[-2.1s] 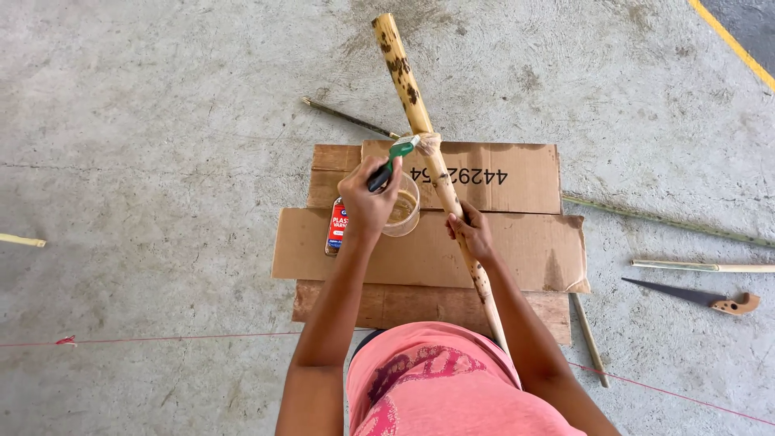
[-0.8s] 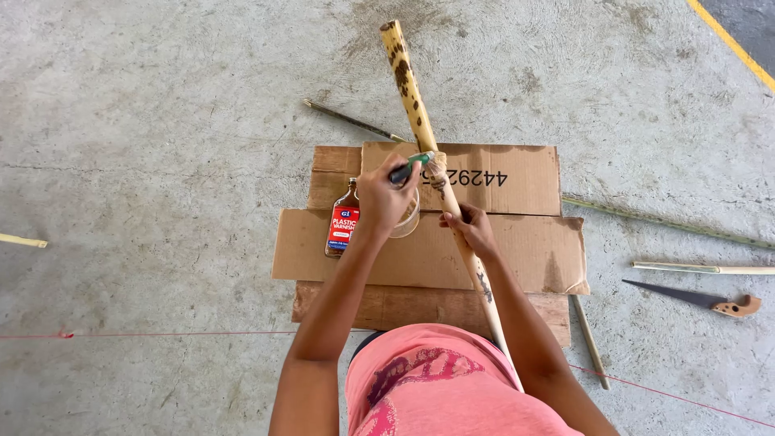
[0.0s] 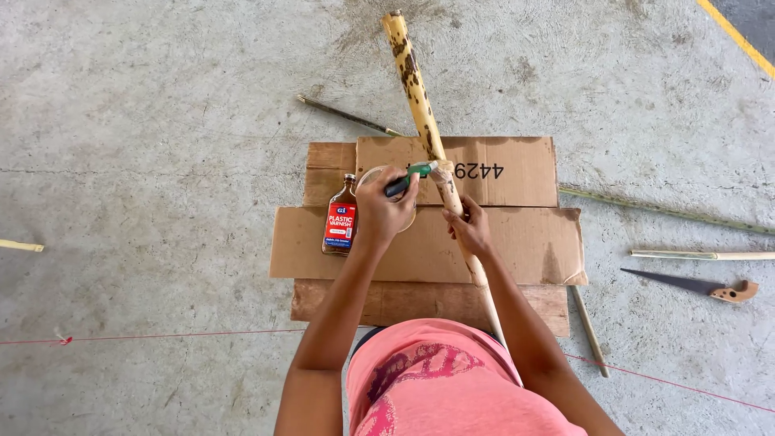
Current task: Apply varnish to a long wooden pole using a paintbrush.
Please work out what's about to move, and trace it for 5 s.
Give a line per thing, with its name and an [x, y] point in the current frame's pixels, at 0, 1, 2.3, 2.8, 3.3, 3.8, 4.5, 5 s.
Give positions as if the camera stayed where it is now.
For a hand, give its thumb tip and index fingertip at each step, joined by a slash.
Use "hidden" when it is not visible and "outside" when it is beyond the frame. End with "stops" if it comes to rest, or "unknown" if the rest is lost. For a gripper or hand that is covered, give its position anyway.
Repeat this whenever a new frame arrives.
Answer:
long spotted wooden pole: [457, 213] [457, 218] [453, 220] [456, 218] [453, 218] [453, 217] [464, 203] [476, 203]
green and black paintbrush: [415, 173] [416, 178] [415, 173] [414, 176] [419, 181] [423, 184] [380, 153] [433, 178]
left hand: [415, 175]/[405, 180] [419, 197]/[413, 191] [418, 193]/[415, 188] [417, 200]/[416, 195] [420, 201]/[421, 198] [425, 204]/[422, 201] [380, 171]/[373, 158] [425, 192]/[424, 180]
right hand: [444, 210]/[448, 204] [453, 204]/[448, 214] [444, 219]/[444, 210] [450, 216]/[449, 210] [451, 212]/[444, 208] [454, 211]/[445, 210] [453, 240]/[472, 217] [472, 221]/[471, 230]

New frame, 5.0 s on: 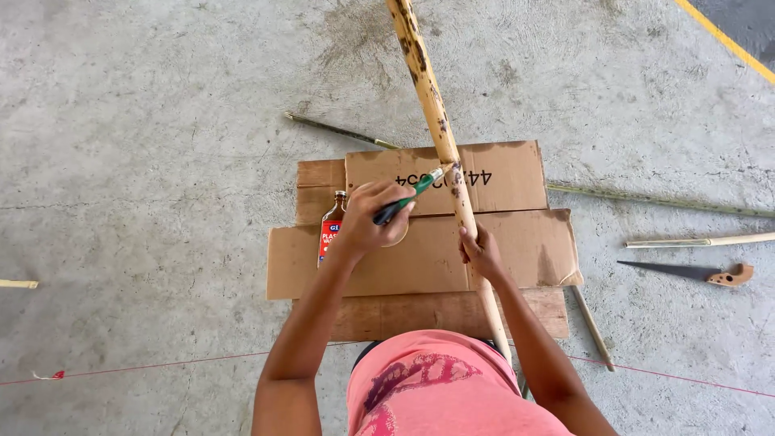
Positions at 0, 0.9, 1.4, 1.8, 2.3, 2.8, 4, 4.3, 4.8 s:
long spotted wooden pole: [464, 210] [440, 196] [431, 185] [432, 184] [427, 195] [418, 200] [413, 214] [419, 205] [421, 207]
green and black paintbrush: [417, 189] [398, 158] [367, 139] [388, 129] [391, 138] [373, 142] [343, 97] [368, 148] [369, 143]
left hand: [409, 203]/[408, 192] [393, 171]/[392, 167] [362, 156]/[362, 149] [387, 146]/[387, 138] [388, 148]/[385, 143] [376, 156]/[371, 151] [352, 105]/[345, 106] [367, 158]/[365, 154] [378, 163]/[373, 161]
right hand: [461, 228]/[461, 237] [457, 187]/[444, 200] [431, 191]/[438, 181] [430, 190]/[436, 181] [435, 178]/[432, 184] [420, 190]/[432, 177] [418, 197]/[429, 181] [425, 191]/[430, 185] [434, 187]/[427, 191]

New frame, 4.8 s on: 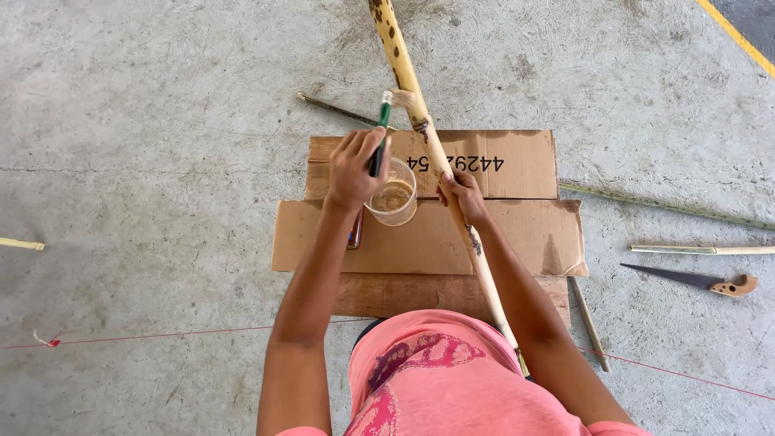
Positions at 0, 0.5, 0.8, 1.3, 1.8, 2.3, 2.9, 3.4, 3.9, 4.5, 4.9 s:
long spotted wooden pole: [444, 172] [444, 176] [446, 168] [441, 199] [442, 219] stops
green and black paintbrush: [384, 121] [390, 141] [347, 164] [392, 193] [397, 207] stops
glass varnish bottle with red label: [356, 225] [356, 225] [356, 225] [356, 225] [356, 225] [302, 182] [297, 230] [350, 272] [297, 244] [335, 214] [340, 208]
small metal bottle cap: hidden hidden hidden [351, 169] [351, 169] [340, 171] hidden hidden [379, 190] [424, 162] [429, 170]
left hand: [393, 141]/[388, 139] [397, 153]/[388, 150] [343, 171]/[336, 166] [394, 198]/[394, 185] [353, 216]/[322, 193] [358, 235]/[318, 202] [392, 256]/[351, 214] [412, 305]/[371, 234] [376, 271]/[335, 212] [370, 272]/[340, 210] [370, 269]/[337, 206]
right hand: [445, 172]/[437, 177] [436, 178]/[439, 168] [439, 176]/[446, 166] [436, 205]/[441, 172] [455, 200]/[472, 182] [453, 177]/[457, 162] [377, 185]/[393, 195] [394, 244]/[391, 231] [391, 200]/[367, 188] [428, 176]/[413, 147] [432, 183]/[421, 161]

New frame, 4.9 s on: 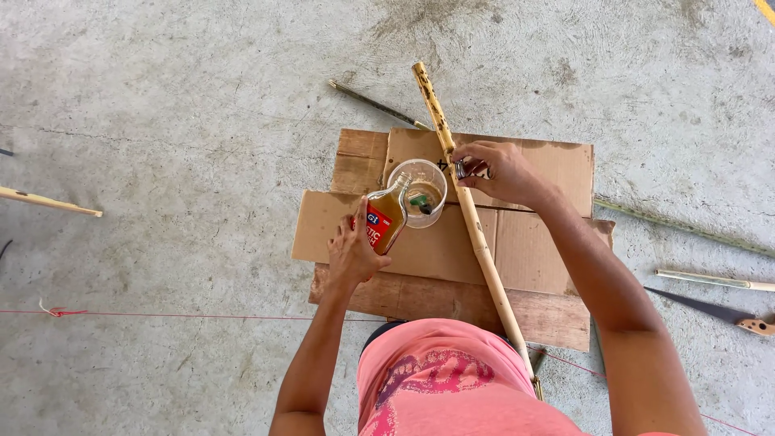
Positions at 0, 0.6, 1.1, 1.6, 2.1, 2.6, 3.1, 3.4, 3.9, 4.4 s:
glass varnish bottle with red label: [383, 220] [383, 219] [383, 219] [389, 213] [410, 225] [412, 232] [410, 234] [411, 236] [415, 239] [415, 247]
small metal bottle cap: [461, 170] [462, 172] [460, 173] [458, 166] [454, 182] [451, 189] [451, 199] [453, 199] [457, 196] hidden
left hand: [387, 264]/[361, 196] [389, 263]/[363, 196] [388, 262]/[362, 195] [389, 258]/[365, 188] [400, 268]/[387, 194] [405, 271]/[393, 199] [402, 271]/[393, 202] [404, 275]/[397, 205] [407, 276]/[396, 205] [410, 286]/[399, 209]
right hand: [461, 183]/[453, 158] [461, 186]/[452, 159] [460, 187]/[453, 162] [460, 175]/[454, 158] [459, 187]/[445, 171] [457, 201]/[446, 181] [460, 205]/[444, 190] [457, 198]/[469, 199] [454, 207]/[457, 192] [442, 190]/[445, 194]

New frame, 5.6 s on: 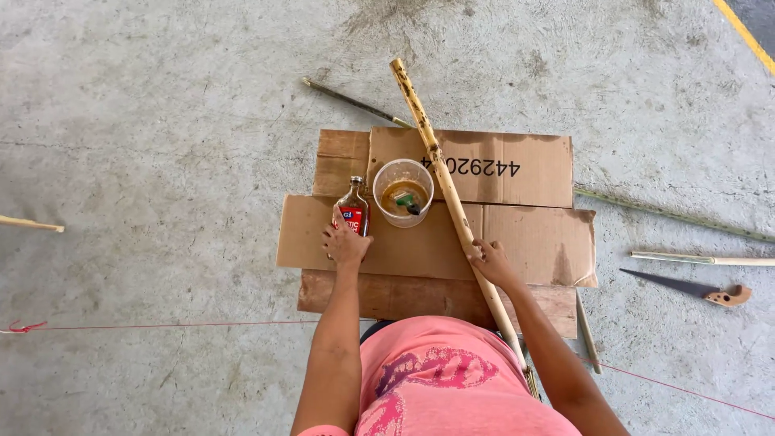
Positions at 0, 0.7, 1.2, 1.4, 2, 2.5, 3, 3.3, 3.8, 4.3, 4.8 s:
long spotted wooden pole: [458, 212] [458, 212] [458, 212] [458, 212] [458, 212] [458, 204] [467, 188] [475, 183] [464, 178] [461, 179] [459, 183]
green and black paintbrush: [407, 201] [407, 201] [407, 201] [407, 201] [407, 201] [402, 186] [400, 186] [395, 179] [376, 181] [407, 163] [413, 134]
glass varnish bottle with red label: [352, 214] [335, 220] [333, 207] [340, 206] [367, 210] stops
small metal bottle cap: [357, 180] [339, 168] [329, 167] [343, 167] [359, 171] stops
left hand: [372, 239]/[332, 203] [319, 231]/[350, 213] [356, 219]/[321, 201] [363, 223]/[321, 197] [431, 221]/[416, 183] [408, 188]/[401, 181] [407, 186]/[402, 177] [402, 180]/[394, 173] [372, 180]/[368, 177] [403, 169]/[402, 161] [418, 146]/[412, 137]
right hand: [469, 256]/[475, 241] [466, 264]/[476, 240] [465, 265]/[474, 239] [469, 267]/[476, 240] [469, 268]/[481, 239] [459, 242]/[475, 223] [468, 234]/[480, 220] [474, 228]/[478, 225] [466, 227]/[471, 231] [462, 225]/[468, 222] [457, 229]/[465, 224]

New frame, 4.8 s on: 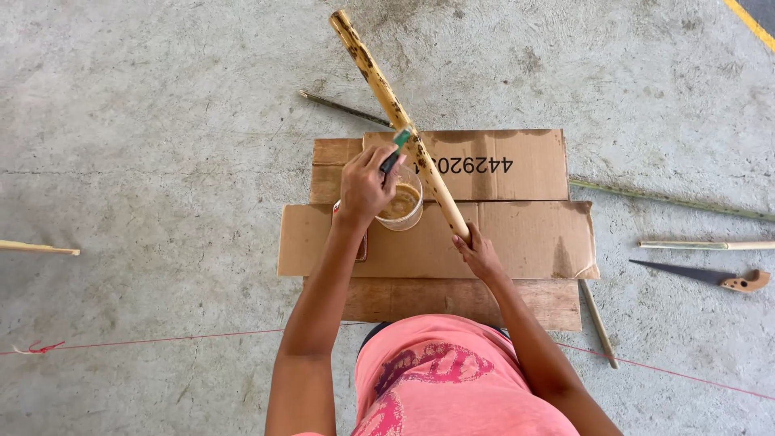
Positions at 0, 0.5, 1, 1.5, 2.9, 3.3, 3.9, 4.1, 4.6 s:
green and black paintbrush: [397, 145] [390, 137] [400, 156] [385, 156] [410, 141] [351, 117] [391, 186] [377, 176] [369, 176]
left hand: [402, 157]/[396, 149] [393, 148]/[385, 144] [399, 158]/[393, 147] [376, 156]/[369, 150] [411, 154]/[404, 147] [359, 127]/[353, 124] [395, 186]/[388, 184] [387, 174]/[378, 175] [353, 176]/[349, 170]
right hand: [452, 235]/[460, 229] [454, 235]/[466, 222] [452, 241]/[463, 221] [467, 237]/[474, 226] [459, 224]/[460, 209] [461, 222]/[459, 210] [462, 219]/[460, 208] [461, 220]/[460, 208] [453, 228]/[460, 214]

